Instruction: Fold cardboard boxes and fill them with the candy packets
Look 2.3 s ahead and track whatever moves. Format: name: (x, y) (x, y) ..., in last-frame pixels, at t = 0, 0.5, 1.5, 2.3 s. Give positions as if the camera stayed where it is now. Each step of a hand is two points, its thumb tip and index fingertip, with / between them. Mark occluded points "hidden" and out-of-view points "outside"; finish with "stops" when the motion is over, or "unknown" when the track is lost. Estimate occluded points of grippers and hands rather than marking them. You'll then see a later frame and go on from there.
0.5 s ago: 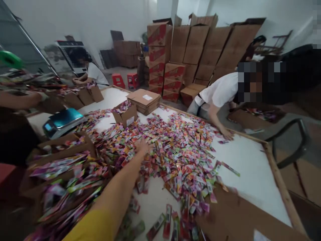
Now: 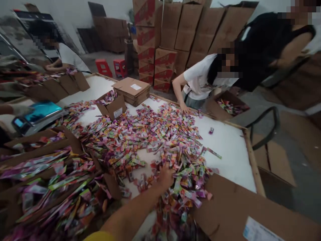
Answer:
brown cardboard box with white label: (246, 214) (253, 220) outside outside
heap of colourful candy packets: (163, 147) (153, 171) stops
left hand: (173, 178)/(175, 174) (165, 183)/(165, 176) outside/(136, 231) outside

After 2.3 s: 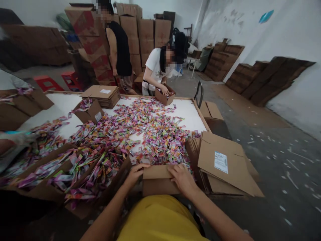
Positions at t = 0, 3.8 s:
brown cardboard box with white label: (160, 179) (159, 159)
left hand: (144, 171)/(148, 168) (136, 156)/(136, 154)
right hand: (171, 177)/(168, 168) (174, 140)/(175, 139)

